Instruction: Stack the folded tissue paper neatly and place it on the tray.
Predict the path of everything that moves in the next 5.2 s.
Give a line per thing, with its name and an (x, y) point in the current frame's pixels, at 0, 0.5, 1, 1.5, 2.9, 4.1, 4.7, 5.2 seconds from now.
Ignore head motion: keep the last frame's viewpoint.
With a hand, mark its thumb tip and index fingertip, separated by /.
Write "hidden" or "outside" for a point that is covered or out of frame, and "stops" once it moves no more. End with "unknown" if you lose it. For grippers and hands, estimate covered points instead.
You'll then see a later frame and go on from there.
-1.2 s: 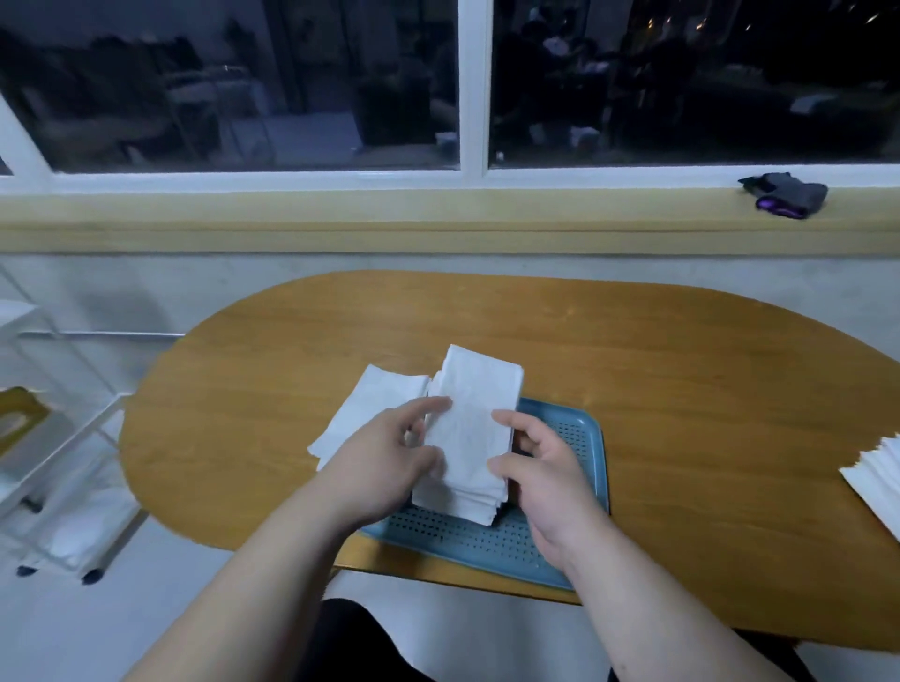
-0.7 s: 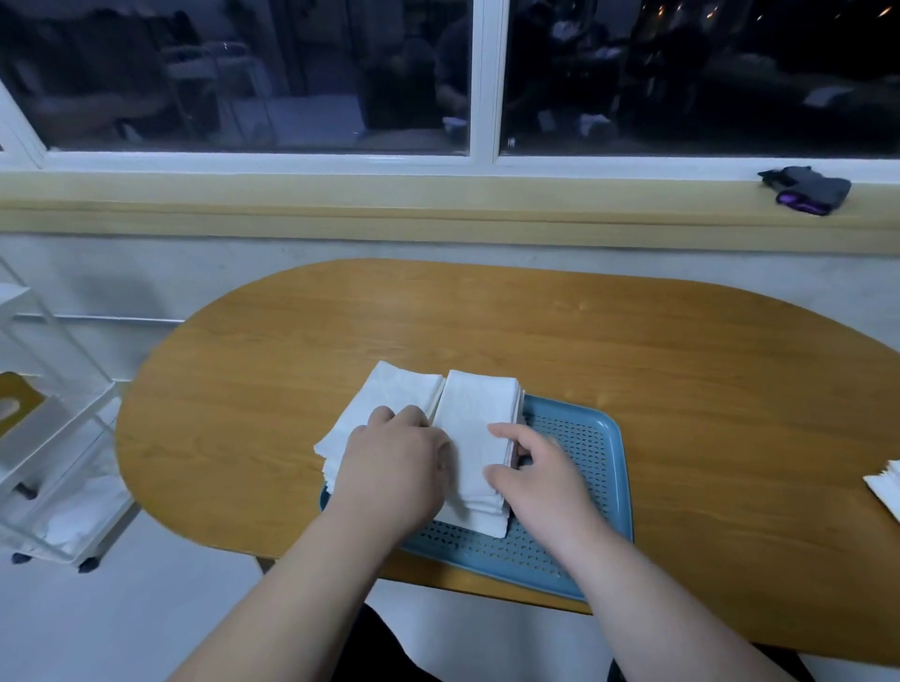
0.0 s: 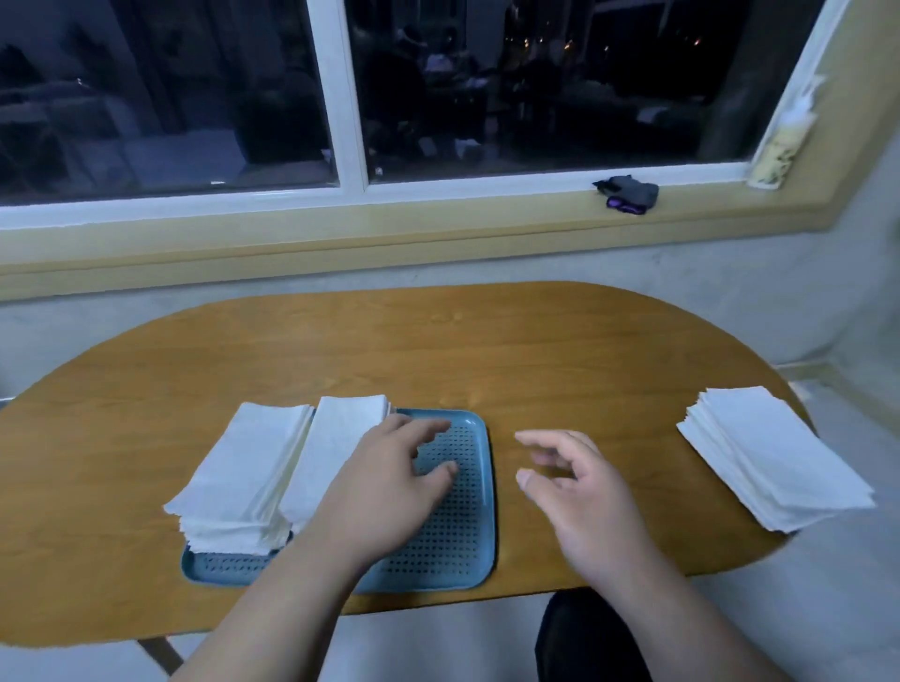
stack of folded white tissues: (332, 457) (332, 457) (332, 457) (332, 457) (332, 457) (361, 462) (360, 462) (439, 417)
stack of folded white tissues: (773, 454) (773, 454) (768, 456) (706, 502) (515, 511) (437, 467) (448, 460) (511, 409)
stack of folded white tissues: (245, 471) (245, 471) (245, 471) (245, 471) (245, 471) (245, 471) (281, 467) (363, 431)
blue perforated tray: (352, 499) (352, 499) (352, 499) (352, 499) (352, 499) (352, 499) (352, 499) (455, 451)
left hand: (457, 455)/(454, 415) (720, 502)/(704, 434) (795, 457)/(745, 399) (713, 513)/(676, 438) (501, 545)/(489, 461) (379, 469)/(373, 461) (328, 467)/(293, 426) (409, 424)/(373, 397)
right hand: (517, 472)/(509, 442) (866, 436)/(854, 405) (792, 440)/(777, 398) (741, 519)/(736, 444) (550, 560)/(534, 488) (406, 472)/(418, 415) (415, 471)/(420, 414) (489, 418)/(477, 373)

